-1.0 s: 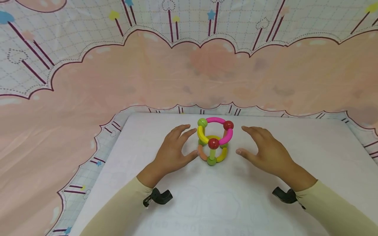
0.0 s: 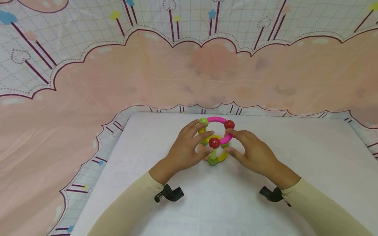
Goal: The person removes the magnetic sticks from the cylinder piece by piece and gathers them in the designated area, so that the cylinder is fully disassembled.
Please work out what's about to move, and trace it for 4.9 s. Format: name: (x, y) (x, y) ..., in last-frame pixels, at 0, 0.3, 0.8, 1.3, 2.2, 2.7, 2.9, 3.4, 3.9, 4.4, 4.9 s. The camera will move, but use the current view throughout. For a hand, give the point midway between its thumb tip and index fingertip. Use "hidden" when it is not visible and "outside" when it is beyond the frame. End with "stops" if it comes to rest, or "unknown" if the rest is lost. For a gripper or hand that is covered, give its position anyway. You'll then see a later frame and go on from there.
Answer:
left hand: (209, 141) (209, 143) (204, 141) (204, 141) (204, 140) (203, 141) (202, 141) (198, 140) (193, 137) (191, 137) (188, 143)
right hand: (224, 142) (222, 141) (216, 141) (209, 144) (210, 145) (210, 145) (210, 145) (210, 145) (211, 145) (211, 145) (232, 141)

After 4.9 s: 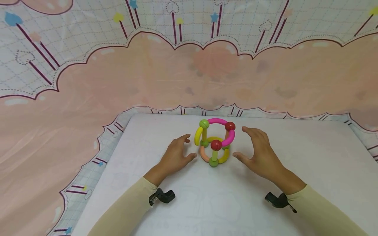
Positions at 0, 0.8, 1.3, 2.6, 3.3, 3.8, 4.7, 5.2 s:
yellow curved magnetic stick: (197, 136) (197, 136) (197, 136) (199, 138) (202, 141) (203, 143) (207, 147) (211, 150)
green magnetic ball: (204, 124) (204, 124) (204, 124) (204, 126) (204, 128) (204, 130) (205, 134) (206, 137)
pink curved magnetic stick: (217, 121) (217, 121) (217, 121) (215, 121) (214, 121) (214, 121) (212, 123) (210, 125)
left hand: (189, 145) (195, 151) (198, 151) (199, 151) (199, 153) (199, 155) (200, 158) (201, 161)
right hand: (234, 143) (227, 156) (223, 157) (222, 155) (220, 156) (221, 158) (223, 158) (226, 158)

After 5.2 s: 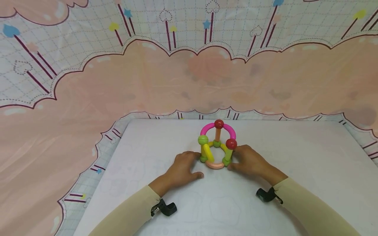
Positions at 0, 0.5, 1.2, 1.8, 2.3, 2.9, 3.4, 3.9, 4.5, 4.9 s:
yellow curved magnetic stick: (208, 153) (213, 153) (220, 152) (227, 150) (233, 148) (233, 148) (233, 148) (233, 152) stops
green magnetic ball: (203, 140) (205, 142) (209, 144) (215, 144) (221, 146) stops
pink curved magnetic stick: (206, 128) (204, 129) (204, 132) (206, 134) (209, 137) (208, 135) (208, 135) (208, 133) stops
left hand: (198, 165) (199, 167) (202, 170) (208, 173) (212, 175) (210, 165) (215, 152) (220, 150) (223, 148) (224, 146)
right hand: (224, 160) (226, 157) (229, 154) (230, 149) (232, 147) (235, 143) (232, 151) (231, 152) (230, 156) (230, 157)

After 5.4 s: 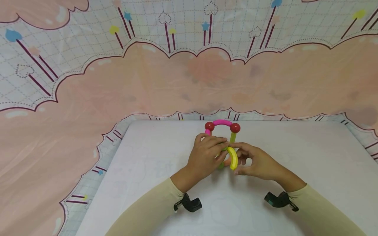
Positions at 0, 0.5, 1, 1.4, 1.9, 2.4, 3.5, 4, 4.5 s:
yellow curved magnetic stick: (234, 157) (239, 156) (248, 156) (256, 156) (266, 157) (275, 159) (285, 171) stops
left hand: (224, 147) (221, 147) (218, 150) stops
right hand: (226, 159) (231, 158) (239, 158) (248, 158) (258, 159) (267, 161) (277, 172) (276, 173) (268, 167)

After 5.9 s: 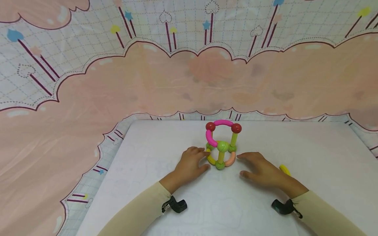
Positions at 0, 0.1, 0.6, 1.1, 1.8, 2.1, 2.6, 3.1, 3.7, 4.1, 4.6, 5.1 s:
left hand: (205, 160) (206, 160) (205, 162) (204, 149) (213, 146) (213, 146) (213, 146) (214, 146) (212, 147) (210, 144) (202, 143) (198, 144)
right hand: (235, 165) (234, 166) (232, 166) (231, 152) (219, 150) stops

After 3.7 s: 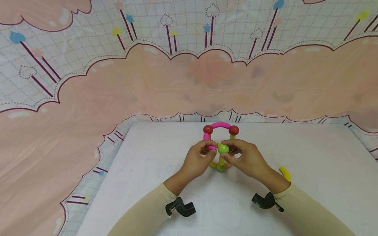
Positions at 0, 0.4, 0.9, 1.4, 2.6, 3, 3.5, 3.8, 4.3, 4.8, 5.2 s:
green magnetic ball: (223, 149) (224, 149) (225, 149) (224, 149) (224, 149) (224, 150) (223, 150) (223, 150) (224, 148) (232, 141) (244, 135)
left hand: (212, 148) (210, 146) (202, 144) (199, 146) (215, 160) (219, 158) stops
right hand: (218, 151) (218, 151) (219, 151) (219, 151) (218, 151) (218, 150) (218, 151) (218, 152) (219, 149) (228, 143) (240, 136)

